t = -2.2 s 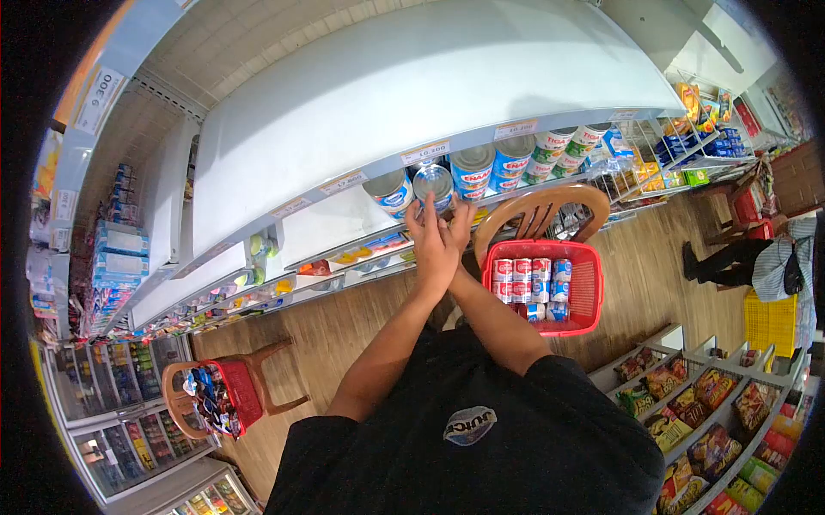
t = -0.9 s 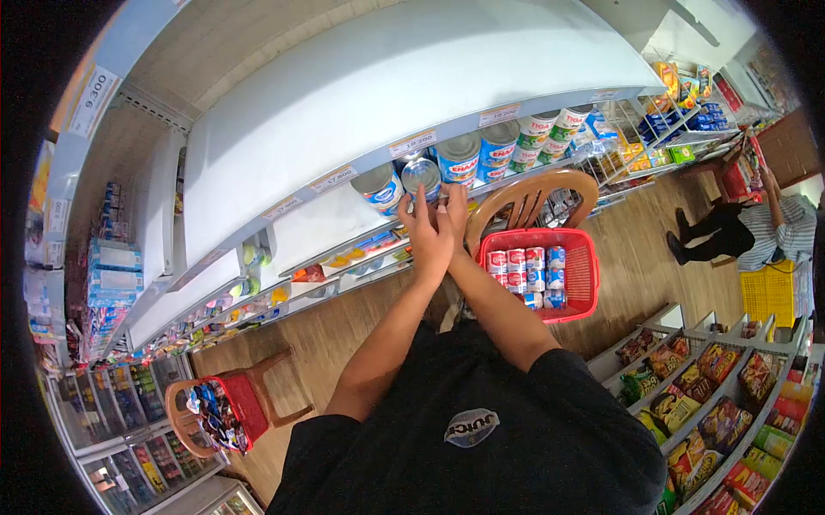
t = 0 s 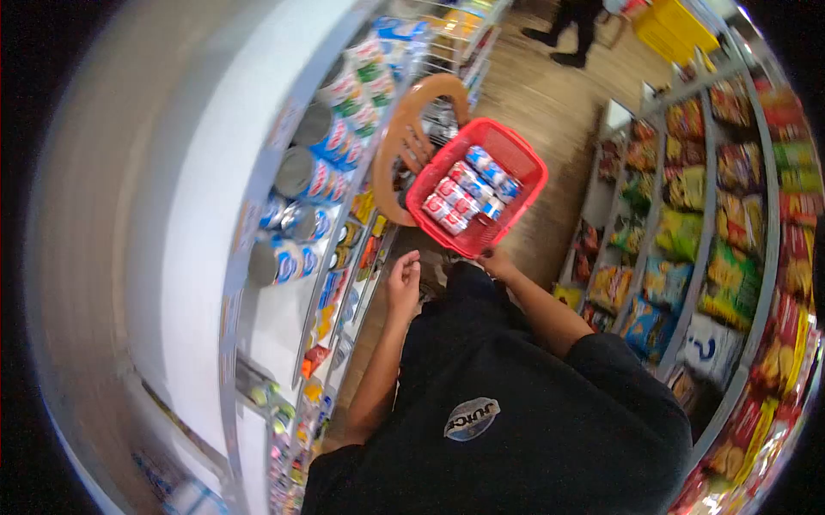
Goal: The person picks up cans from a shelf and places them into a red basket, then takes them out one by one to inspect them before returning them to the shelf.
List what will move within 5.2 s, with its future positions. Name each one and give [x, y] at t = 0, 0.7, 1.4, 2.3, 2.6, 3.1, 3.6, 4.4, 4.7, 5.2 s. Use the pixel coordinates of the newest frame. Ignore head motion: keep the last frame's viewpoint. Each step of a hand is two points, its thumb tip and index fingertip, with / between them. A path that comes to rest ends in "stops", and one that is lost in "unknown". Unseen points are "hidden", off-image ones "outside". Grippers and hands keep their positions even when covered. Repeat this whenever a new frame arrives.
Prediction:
blue and white milk can: [508, 189] [508, 189] [514, 190] [514, 201] [487, 215] [372, 272] [304, 230] [291, 219] stops
left hand: [415, 259]/[413, 247] [509, 187]/[499, 177] [516, 195]/[521, 177] [501, 166]/[517, 174] [468, 183]/[480, 174] [390, 294]/[336, 243] [327, 246]/[266, 218] [310, 224]/[261, 206] [308, 222]/[273, 216] [307, 232]/[267, 209]
right hand: [471, 254]/[481, 250] [504, 190]/[504, 198] [499, 191]/[515, 198] [536, 208]/[532, 205] [496, 231]/[502, 213] [385, 307]/[381, 252] [322, 263]/[314, 212] [308, 237]/[305, 202] stops

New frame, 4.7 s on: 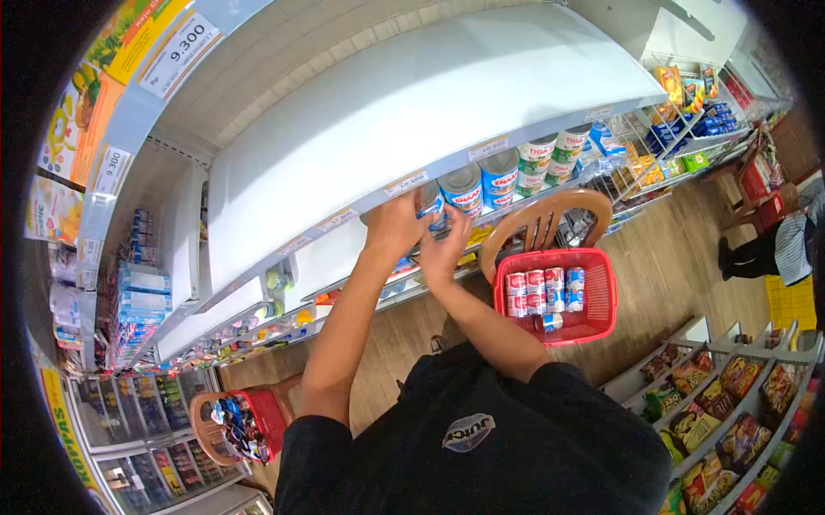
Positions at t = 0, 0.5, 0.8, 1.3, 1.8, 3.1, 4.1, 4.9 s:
left hand: [439, 217]/[420, 189] [431, 222]/[420, 181] [430, 225]/[421, 179] [430, 218]/[412, 190] [398, 229]/[373, 207] [507, 315]/[510, 313] [561, 327]/[568, 323] [590, 308]/[585, 322]
right hand: [425, 220]/[448, 203] [423, 225]/[449, 207] [421, 228]/[451, 210] [424, 227]/[449, 205] [418, 225]/[450, 206] [537, 366]/[533, 367] [552, 333]/[547, 318] [586, 332]/[599, 326]

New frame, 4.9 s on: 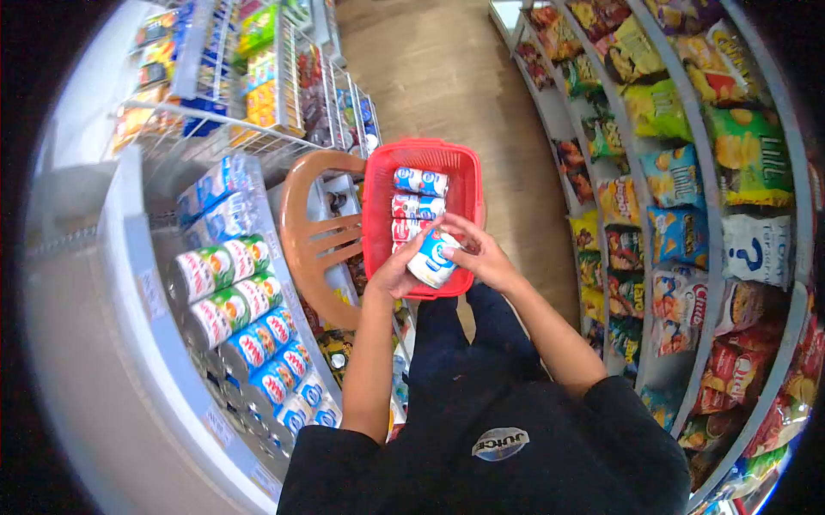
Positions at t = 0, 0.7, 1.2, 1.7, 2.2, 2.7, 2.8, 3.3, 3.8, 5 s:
blue and white milk can: [434, 257] [407, 341] [367, 464] [350, 462] [338, 452] [321, 442] [320, 444] [315, 446] [312, 443] [288, 437]
left hand: [417, 227]/[440, 223] [367, 354]/[359, 308] [369, 468]/[328, 437] [364, 462]/[319, 465] [356, 445]/[309, 463] [340, 433]/[299, 453] [339, 435]/[297, 454] [332, 433]/[296, 449] [327, 430]/[294, 446] [304, 434]/[272, 448]
right hand: [445, 250]/[445, 214] [418, 362]/[416, 290] [397, 468]/[348, 431] [370, 452]/[329, 435] [356, 444]/[319, 430] [338, 432]/[310, 414] [337, 433]/[311, 418] [332, 433]/[312, 425] [330, 430]/[310, 420] [319, 410]/[293, 394]

